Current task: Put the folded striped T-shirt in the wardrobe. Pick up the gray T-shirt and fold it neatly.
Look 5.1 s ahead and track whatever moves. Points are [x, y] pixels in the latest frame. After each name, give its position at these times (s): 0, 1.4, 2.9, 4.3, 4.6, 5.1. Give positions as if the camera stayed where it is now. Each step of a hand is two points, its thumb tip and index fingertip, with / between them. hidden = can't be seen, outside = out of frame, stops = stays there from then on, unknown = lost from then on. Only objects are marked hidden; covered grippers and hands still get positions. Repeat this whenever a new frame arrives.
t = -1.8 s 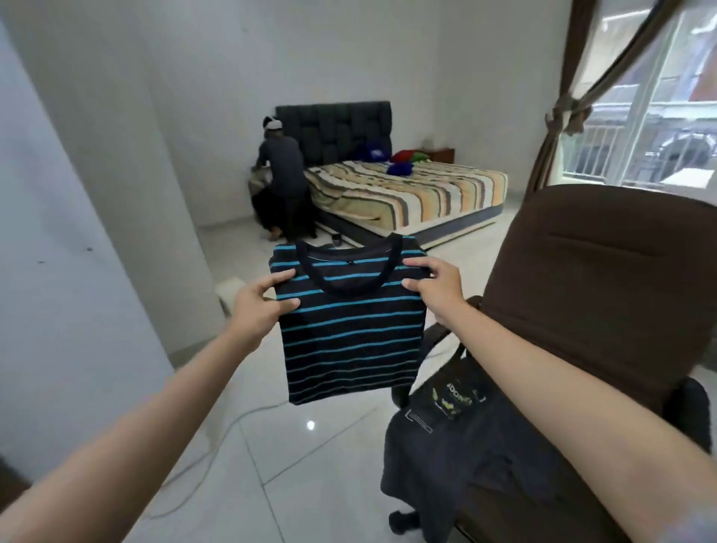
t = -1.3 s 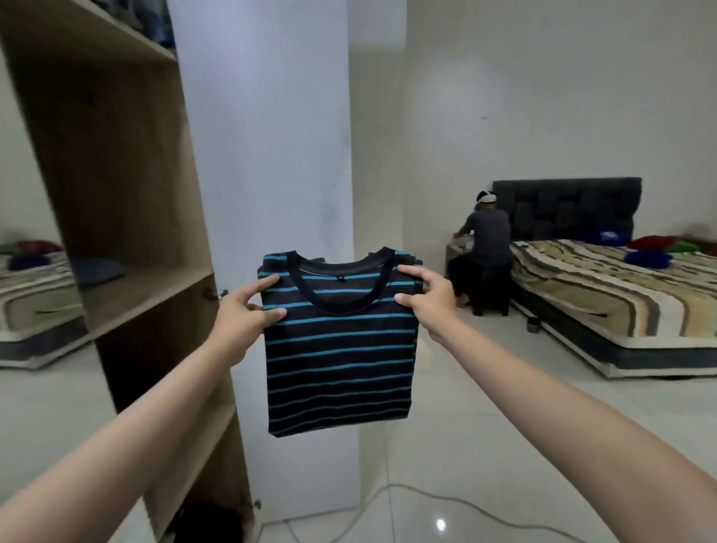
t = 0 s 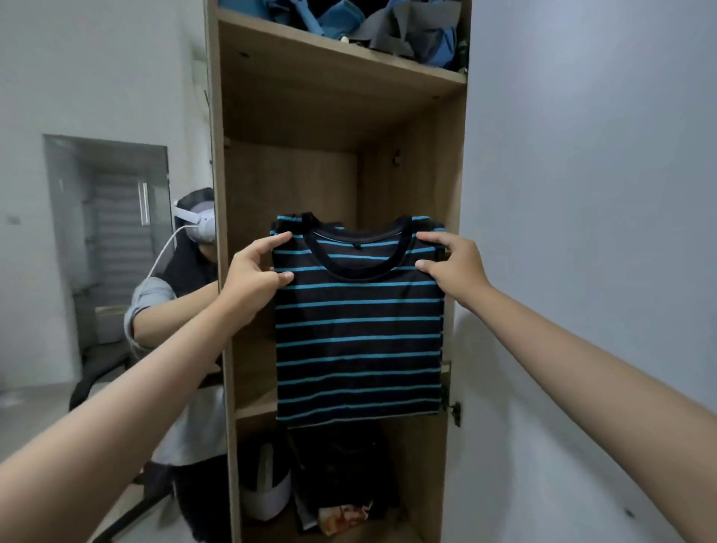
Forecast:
black T-shirt with blue stripes: [358, 322] [340, 331] [362, 410] hidden hidden hidden
left hand: [295, 275]/[292, 234] [327, 354]/[312, 342] outside unknown
right hand: [416, 263]/[416, 234] [338, 350]/[342, 336] outside unknown

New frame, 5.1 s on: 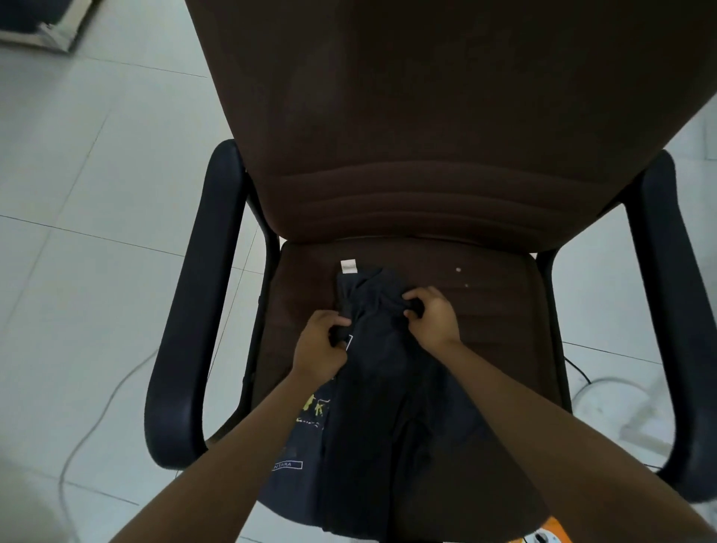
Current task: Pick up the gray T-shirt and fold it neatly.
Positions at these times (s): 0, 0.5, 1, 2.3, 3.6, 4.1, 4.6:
gray Indonesia print T-shirt: [370, 403] [383, 418] [379, 422] hidden hidden hidden hidden
left hand: [338, 346]/[346, 326] [361, 326]/[363, 308] [372, 316]/[391, 285] unknown
right hand: [410, 312]/[406, 298] [441, 345]/[438, 322] [438, 350]/[437, 326] unknown

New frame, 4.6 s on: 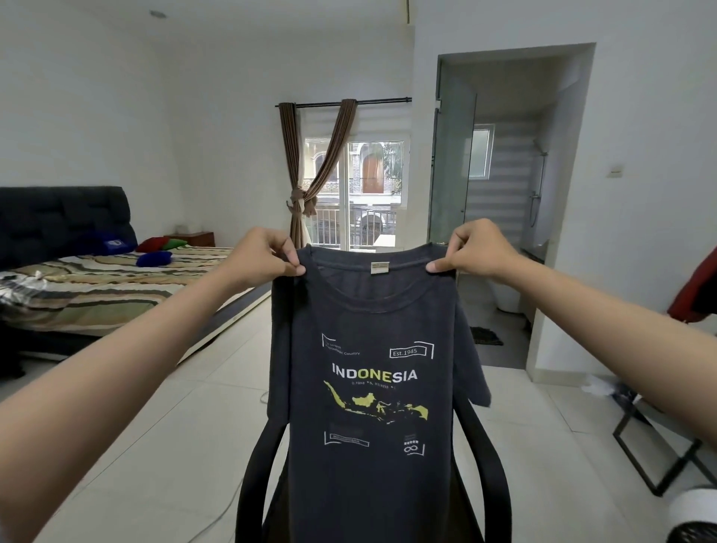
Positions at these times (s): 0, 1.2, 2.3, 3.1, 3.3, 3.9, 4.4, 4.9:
gray Indonesia print T-shirt: [372, 409] [379, 431] [377, 437] [361, 435] [353, 435] [347, 391] [362, 328] [364, 329]
left hand: [303, 272]/[294, 267] [305, 284]/[300, 268] [312, 286]/[308, 267] [299, 281]/[301, 270] [296, 269]/[299, 260] [303, 246]/[306, 236] [324, 232]/[328, 225] [332, 270]/[336, 263]
right hand: [426, 271]/[452, 266] [435, 281]/[449, 265] [437, 284]/[436, 274] [420, 274]/[411, 267] [416, 264]/[403, 258] [404, 244]/[394, 236] [401, 232]/[394, 225] [404, 269]/[396, 263]

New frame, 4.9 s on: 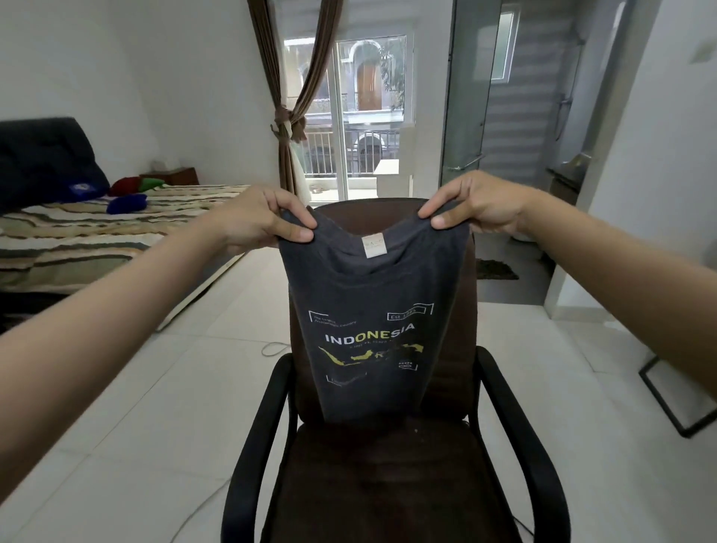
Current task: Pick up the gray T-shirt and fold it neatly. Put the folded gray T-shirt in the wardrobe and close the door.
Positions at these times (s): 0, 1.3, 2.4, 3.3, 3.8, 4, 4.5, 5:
gray Indonesia print T-shirt: [372, 341] outside outside outside outside outside outside hidden
left hand: [309, 241]/[314, 230] outside [340, 531]/[327, 504] outside outside outside outside unknown
right hand: [436, 229]/[424, 221] outside [426, 528]/[434, 504] outside outside outside outside unknown

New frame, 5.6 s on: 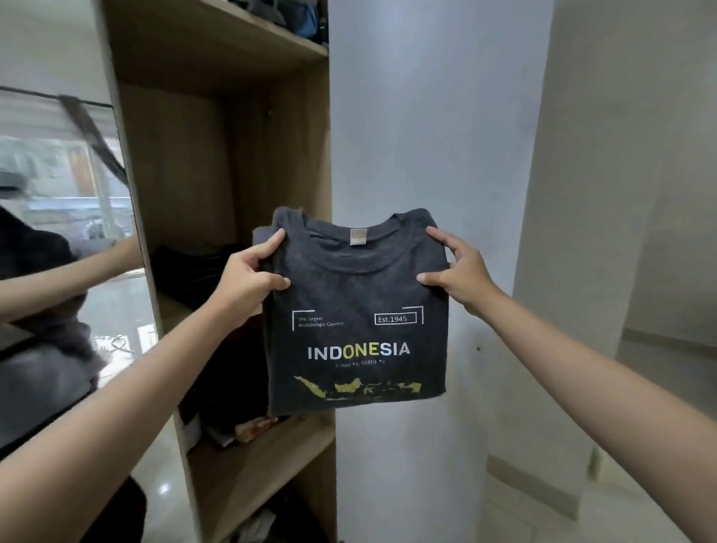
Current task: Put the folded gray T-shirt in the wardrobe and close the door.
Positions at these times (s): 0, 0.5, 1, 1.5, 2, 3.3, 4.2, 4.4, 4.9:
gray Indonesia print T-shirt: [356, 316] [275, 243] [247, 237] [234, 279] [238, 274] [242, 276] [242, 276] [242, 276] hidden
white wardrobe door: [437, 196] [437, 196] [437, 196] [437, 196] [437, 196] [437, 196] [439, 267] [402, 285] [295, 277]
left hand: [289, 286]/[284, 233] [209, 209]/[202, 162] [185, 197]/[173, 157] [186, 247]/[169, 224] [232, 283]/[219, 281] [492, 313]/[481, 290] [488, 356]/[488, 331] [429, 384]/[427, 345] [247, 392]/[237, 344]
right hand: [417, 280]/[425, 231] [327, 206]/[328, 168] [283, 197]/[280, 165] [255, 239]/[252, 221] [248, 283]/[246, 274] [516, 264]/[515, 250] [488, 285]/[492, 270] [427, 303]/[430, 280] [242, 315]/[242, 249]

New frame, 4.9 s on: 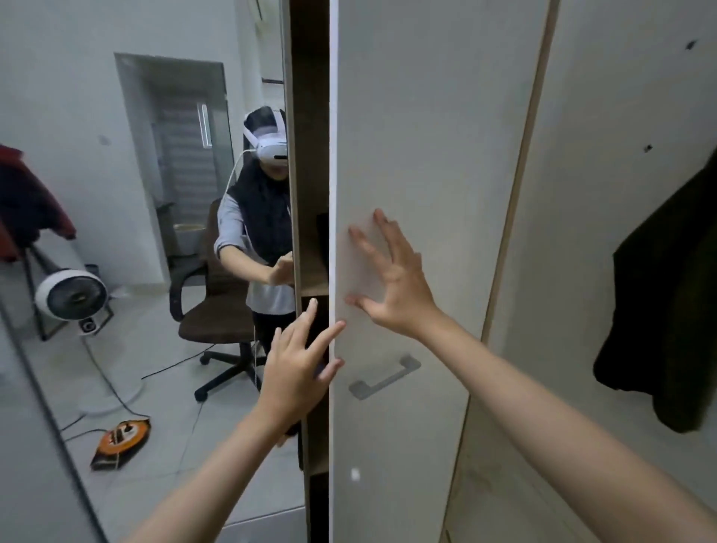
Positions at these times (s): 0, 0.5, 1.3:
white wardrobe door: [420, 263] [410, 233] [408, 225]
left hand: [341, 366]/[340, 318] [306, 329]/[303, 279] [308, 328]/[305, 279]
right hand: [347, 292]/[356, 224] [313, 281]/[313, 219] [318, 280]/[324, 232]

